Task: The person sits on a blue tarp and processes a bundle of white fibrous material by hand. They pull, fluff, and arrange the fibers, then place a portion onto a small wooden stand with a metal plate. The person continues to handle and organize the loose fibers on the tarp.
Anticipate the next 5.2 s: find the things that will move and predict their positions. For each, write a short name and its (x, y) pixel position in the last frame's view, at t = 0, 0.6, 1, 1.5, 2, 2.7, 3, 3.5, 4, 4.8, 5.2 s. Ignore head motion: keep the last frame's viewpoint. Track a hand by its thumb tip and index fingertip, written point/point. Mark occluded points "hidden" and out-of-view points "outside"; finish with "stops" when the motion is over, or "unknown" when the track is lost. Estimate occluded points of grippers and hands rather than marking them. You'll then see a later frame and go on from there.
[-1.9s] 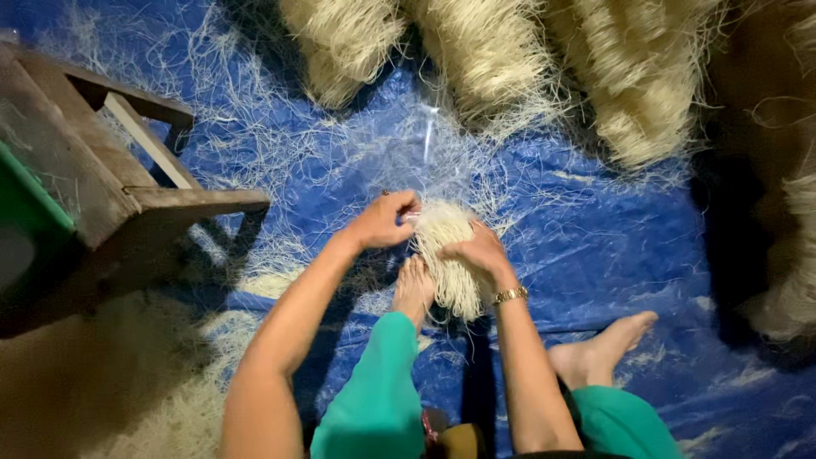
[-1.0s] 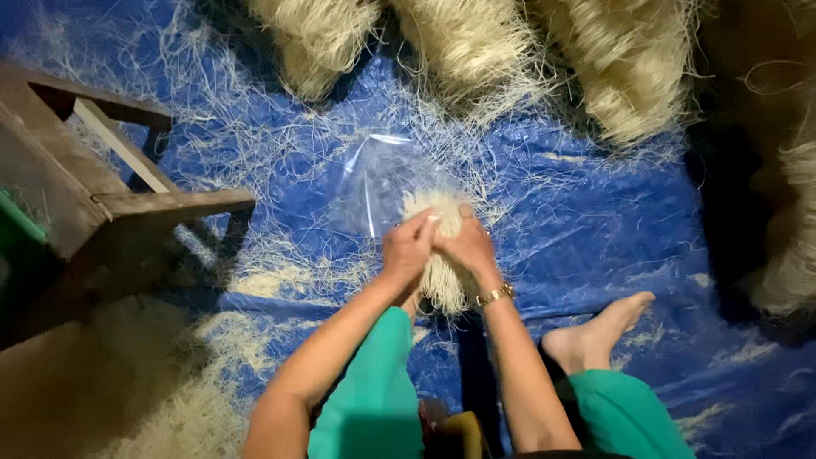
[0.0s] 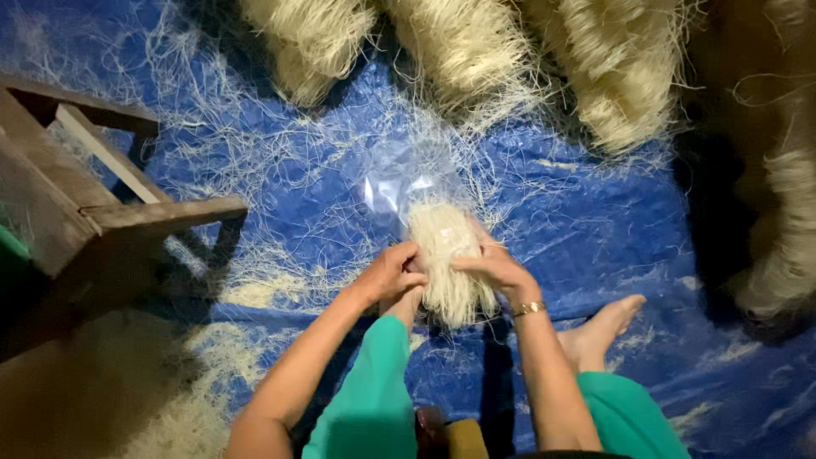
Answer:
bundle of white fibers: (449, 261) (440, 251) (444, 244) (428, 249) (433, 256) (406, 259) (400, 259) (411, 264) (420, 264) stops
clear plastic bag: (418, 198) (417, 194) (421, 197) (400, 213) (400, 218) (372, 224) (369, 233) (374, 231) (375, 231) (377, 230) (385, 229)
left hand: (428, 291)/(415, 274) (432, 258)/(426, 249) (452, 303)/(428, 285) (397, 290)/(406, 285) (427, 274)/(425, 247) (425, 239)/(419, 242) (370, 227)/(352, 224) (415, 261)/(388, 240) (412, 262)/(402, 249) (397, 253)/(396, 243) (399, 241)/(398, 243)
right hand: (445, 270)/(459, 223) (420, 279)/(471, 232) (432, 264)/(476, 234) (407, 268)/(450, 234) (440, 279)/(475, 245) (410, 300)/(421, 283) (397, 295)/(413, 246) (429, 257)/(432, 251) (427, 283)/(443, 266) (397, 332)/(419, 276) (418, 299)/(415, 277)

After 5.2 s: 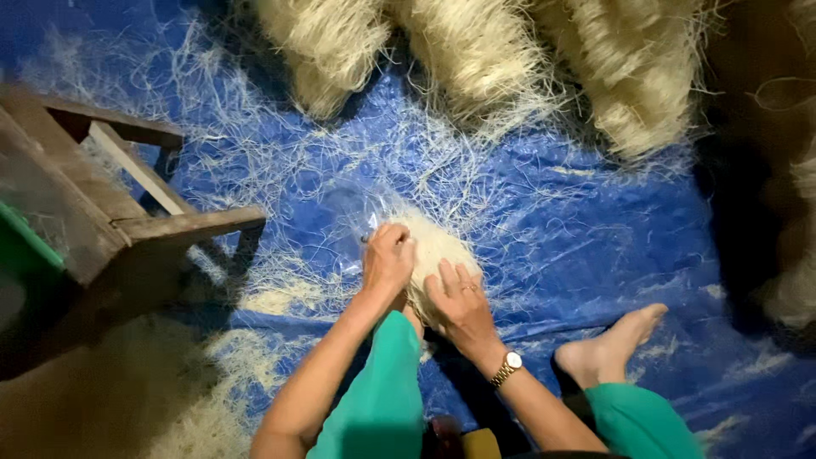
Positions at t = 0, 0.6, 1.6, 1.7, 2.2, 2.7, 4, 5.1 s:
bundle of white fibers: (436, 265) (423, 260) (413, 257) (426, 243) (415, 230) (417, 229) (409, 255) (434, 250)
clear plastic bag: (398, 236) (396, 228) (397, 240) (410, 226) (389, 211) (390, 210) (386, 213) (431, 212)
left hand: (411, 247)/(411, 250) (447, 273)/(439, 269) (422, 288)/(415, 289) (432, 286)/(425, 285) (402, 279)/(398, 281) (392, 239)/(396, 236) (399, 274)/(396, 271) (444, 274)/(422, 261)
right hand: (431, 306)/(428, 284) (429, 304)/(448, 266) (424, 313)/(442, 266) (448, 296)/(454, 258) (421, 269)/(437, 239) (425, 270)/(414, 253) (425, 283)/(452, 272) (462, 269)/(463, 270)

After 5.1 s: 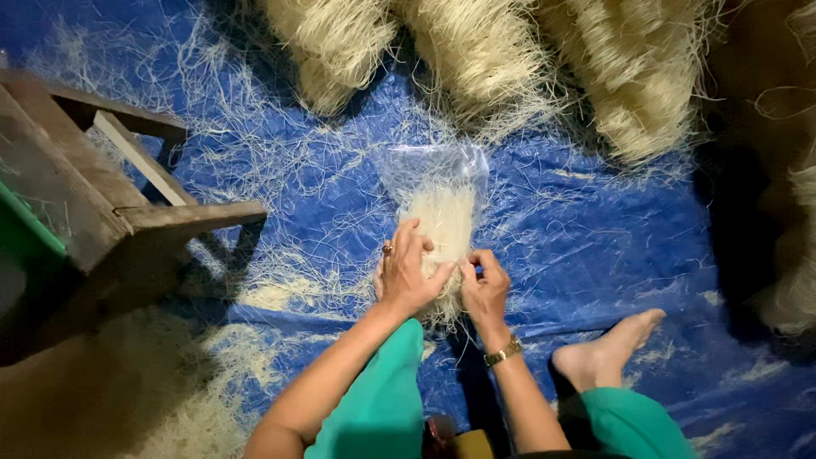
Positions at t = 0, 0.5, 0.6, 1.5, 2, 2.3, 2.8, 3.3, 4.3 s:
bundle of white fibers: (440, 249) (442, 250) (445, 250) (628, 380) (578, 295) (569, 253) (567, 245) (600, 243) (566, 252)
clear plastic bag: (437, 210) (444, 217) (447, 216) (684, 354) (580, 291) (569, 253) (569, 241) (603, 237) (568, 248)
left hand: (450, 273)/(428, 259) (434, 270)/(429, 268) (426, 275)/(424, 274) (608, 289)/(614, 279) (517, 241)/(518, 241) (531, 222)/(524, 213) (493, 198)/(496, 192) (579, 235)/(542, 205) (500, 221)/(497, 198)
right hand: (467, 268)/(468, 270) (471, 294)/(469, 286) (464, 296)/(461, 291) (682, 407)/(729, 381) (661, 296)/(655, 280) (629, 248)/(636, 238) (655, 234)/(655, 226) (687, 216)/(677, 222) (657, 242)/(655, 236)

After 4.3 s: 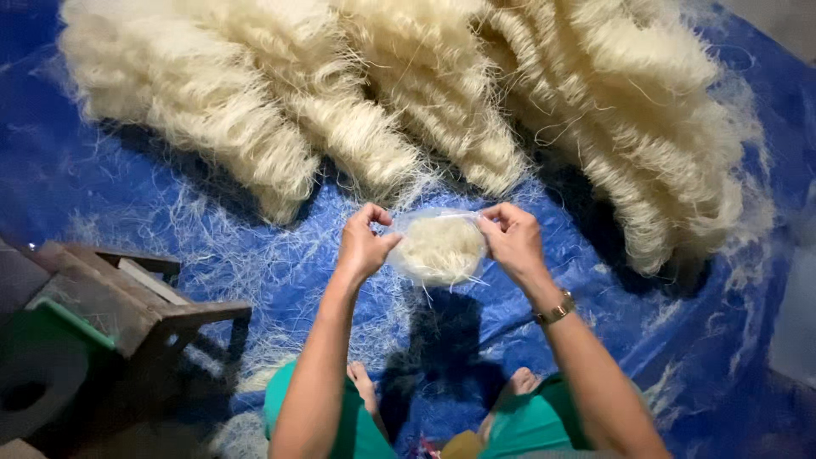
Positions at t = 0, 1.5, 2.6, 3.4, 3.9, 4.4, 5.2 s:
bundle of white fibers: (440, 249) (433, 268) (437, 273) (448, 328) (428, 310) (424, 309) (427, 331)
clear plastic bag: (440, 246) (433, 268) (436, 265) (448, 321) (431, 310) (424, 307) (428, 329)
left hand: (398, 244)/(390, 230) (433, 291)/(434, 280) (399, 224)/(398, 225) (422, 324)/(432, 286) (398, 323)/(416, 284) (400, 315)/(406, 303) (394, 335)/(406, 300)
right hand: (481, 225)/(480, 223) (443, 246)/(438, 231) (474, 255)/(459, 243) (481, 328)/(479, 315) (426, 329)/(420, 329) (438, 350)/(423, 308) (437, 383)/(450, 380)

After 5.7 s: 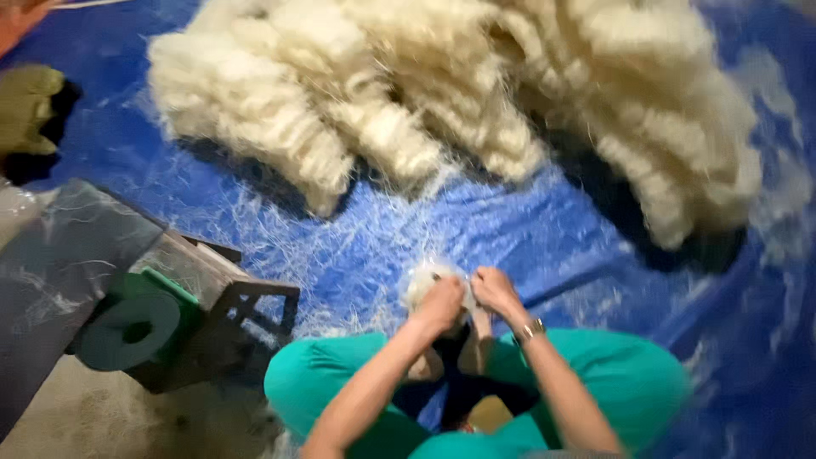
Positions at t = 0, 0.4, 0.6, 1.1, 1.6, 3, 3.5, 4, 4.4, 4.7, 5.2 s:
bundle of white fibers: (431, 288) (431, 293) (437, 298) (441, 293) (447, 299) (448, 291) (453, 290) (439, 286) (449, 295) (457, 273) (460, 236)
clear plastic bag: (435, 288) (434, 294) (439, 297) (447, 290) (450, 298) (453, 286) (454, 290) (439, 285) (448, 289) (460, 265) (459, 232)
left hand: (459, 296)/(465, 294) (470, 306)/(460, 313) (457, 299)/(454, 308) (475, 313)/(480, 309) (418, 307)/(420, 301) (428, 305)/(435, 290) (421, 298)/(427, 279) (422, 313)/(408, 268) (437, 272)/(442, 263) (446, 241)/(462, 237) (395, 187)/(405, 182)
right hand: (470, 282)/(475, 288) (483, 288)/(485, 295) (481, 280)/(483, 284) (493, 286)/(490, 293) (498, 290)/(497, 298) (473, 295)/(478, 287) (497, 298)/(485, 289) (473, 306)/(476, 263) (470, 267)/(458, 265) (493, 227)/(488, 237) (501, 174)/(497, 172)

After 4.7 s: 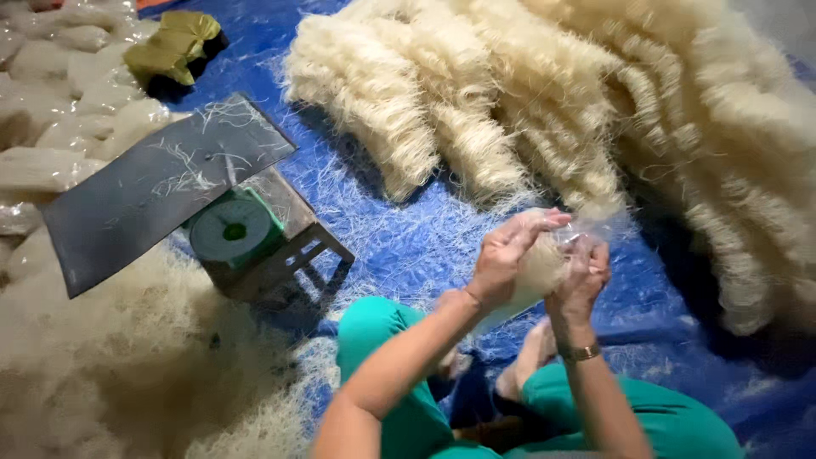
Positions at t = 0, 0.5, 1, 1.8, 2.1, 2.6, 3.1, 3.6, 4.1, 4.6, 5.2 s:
bundle of white fibers: (535, 272) (545, 241) (568, 247) (578, 228) (577, 232) (556, 227) (551, 234) (551, 228) (564, 243) (580, 231) (590, 238)
clear plastic bag: (541, 265) (546, 237) (568, 242) (574, 221) (574, 225) (554, 221) (548, 229) (552, 225) (565, 236) (581, 226) (590, 234)
left hand: (547, 229)/(564, 231) (499, 179)/(511, 176) (526, 194)/(534, 188) (526, 176)/(529, 172) (527, 196)/(523, 194) (524, 187)/(510, 192) (494, 217)/(515, 204) (516, 209)/(525, 229) (544, 231)/(563, 207) (534, 204)/(541, 204) (628, 212)/(617, 206)
right hand: (579, 244)/(570, 252) (605, 194)/(601, 192) (627, 184)/(615, 189) (644, 187)/(633, 188) (615, 192)/(604, 195) (590, 194)/(579, 197) (588, 201)/(579, 201) (577, 198)/(567, 197) (590, 195)/(583, 194) (629, 194)/(624, 191) (639, 195)/(634, 194)

